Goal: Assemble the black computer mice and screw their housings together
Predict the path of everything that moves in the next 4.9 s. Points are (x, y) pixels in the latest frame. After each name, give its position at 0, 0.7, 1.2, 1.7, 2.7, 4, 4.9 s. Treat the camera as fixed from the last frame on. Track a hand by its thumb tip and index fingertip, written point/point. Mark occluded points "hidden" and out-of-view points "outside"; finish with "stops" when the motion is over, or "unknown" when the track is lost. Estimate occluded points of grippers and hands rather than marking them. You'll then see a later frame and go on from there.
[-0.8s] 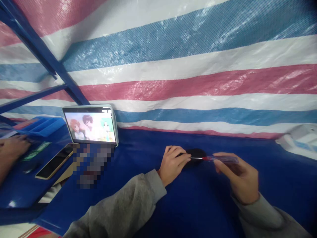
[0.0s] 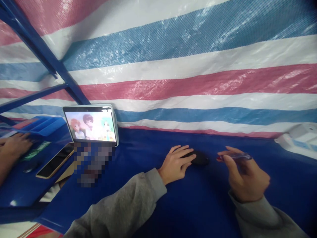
screwdriver with clear and red handle: (229, 158) (227, 159) (216, 160) (216, 161) (233, 148) (220, 152) (219, 153)
left hand: (190, 162)/(198, 158) (190, 163)/(197, 158) (198, 167)/(198, 157) (196, 164)/(196, 162) (185, 161)/(197, 156) unknown
right hand: (225, 157)/(225, 151) (224, 156)/(224, 150) (217, 162)/(216, 155) (217, 161)/(214, 157) (235, 146)/(229, 145) (218, 150)/(216, 150) (221, 154)/(226, 143)

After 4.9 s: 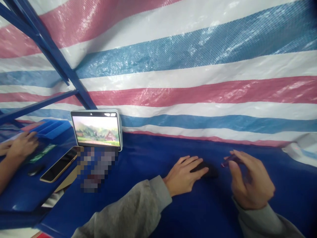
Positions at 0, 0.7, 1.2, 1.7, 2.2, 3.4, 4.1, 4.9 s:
screwdriver with clear and red handle: (226, 162) (226, 164) (227, 161) (227, 161) (227, 163) (228, 165) (228, 165) (224, 156)
right hand: (228, 163)/(233, 151) (227, 164)/(233, 151) (228, 164)/(235, 152) (228, 163)/(234, 153) (227, 164)/(236, 153) (231, 168)/(237, 160) (229, 166)/(240, 159) (221, 156)/(227, 144)

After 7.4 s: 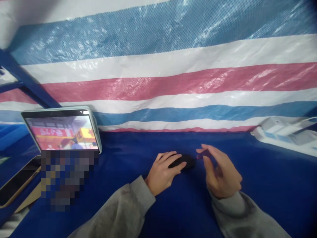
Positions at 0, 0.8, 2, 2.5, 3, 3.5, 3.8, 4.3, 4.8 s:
black computer mouse: (183, 161) (183, 161) (177, 157) stops
screwdriver with clear and red handle: (201, 155) (204, 157) (194, 168) (194, 181) stops
left hand: (179, 169)/(187, 164) (181, 169)/(187, 165) (173, 154)/(175, 150) (172, 154)/(175, 147) (168, 157)/(173, 153) (168, 158)/(172, 155) (168, 156)/(173, 155) (169, 156)/(172, 155) (168, 157)/(172, 159)
right hand: (204, 158)/(209, 148) (205, 156)/(211, 145) (193, 154)/(191, 149) (181, 164)/(181, 150) stops

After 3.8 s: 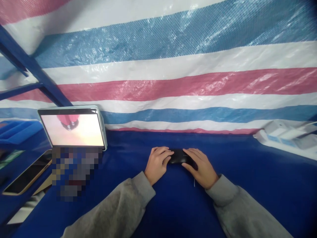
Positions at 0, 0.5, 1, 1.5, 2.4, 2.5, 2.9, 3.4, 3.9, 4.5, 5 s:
black computer mouse: (179, 157) (178, 156) (179, 156) (178, 157) (178, 156) (178, 156) (179, 157) (179, 154) (182, 156) (183, 160) (185, 160)
screwdriver with clear and red handle: (195, 179) (195, 179) (195, 179) (195, 179) (195, 179) (195, 179) (195, 179) (195, 179) (195, 168) (200, 148) (203, 149)
left hand: (169, 155)/(175, 154) (171, 155)/(174, 154) (169, 155)/(173, 158) (168, 155)/(172, 158) (169, 156)/(173, 155) (169, 156)/(174, 154) (176, 165)/(178, 152) (173, 156)/(174, 147) (180, 164)/(181, 152) (183, 167)/(186, 157) (185, 168)/(188, 158)
right hand: (183, 164)/(183, 151) (183, 163)/(183, 151) (183, 163)/(183, 151) (183, 163)/(183, 151) (183, 163)/(183, 151) (183, 163)/(183, 151) (184, 163)/(183, 150) (186, 160)/(186, 148) (193, 156)/(194, 150) (197, 147)/(202, 140) (197, 151)/(206, 146)

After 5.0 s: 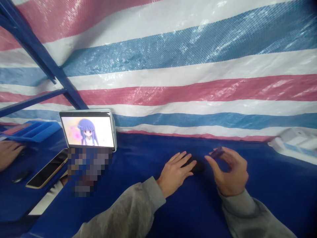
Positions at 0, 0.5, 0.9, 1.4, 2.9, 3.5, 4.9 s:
screwdriver with clear and red handle: (214, 154) (221, 155) (218, 154) (217, 154) (215, 157) (217, 157) (220, 156)
right hand: (207, 156)/(216, 151) (213, 158)/(225, 150) (214, 157)/(225, 145) (213, 160)/(223, 148) (216, 159)/(224, 145) (216, 160)/(223, 145) (216, 159)/(229, 145)

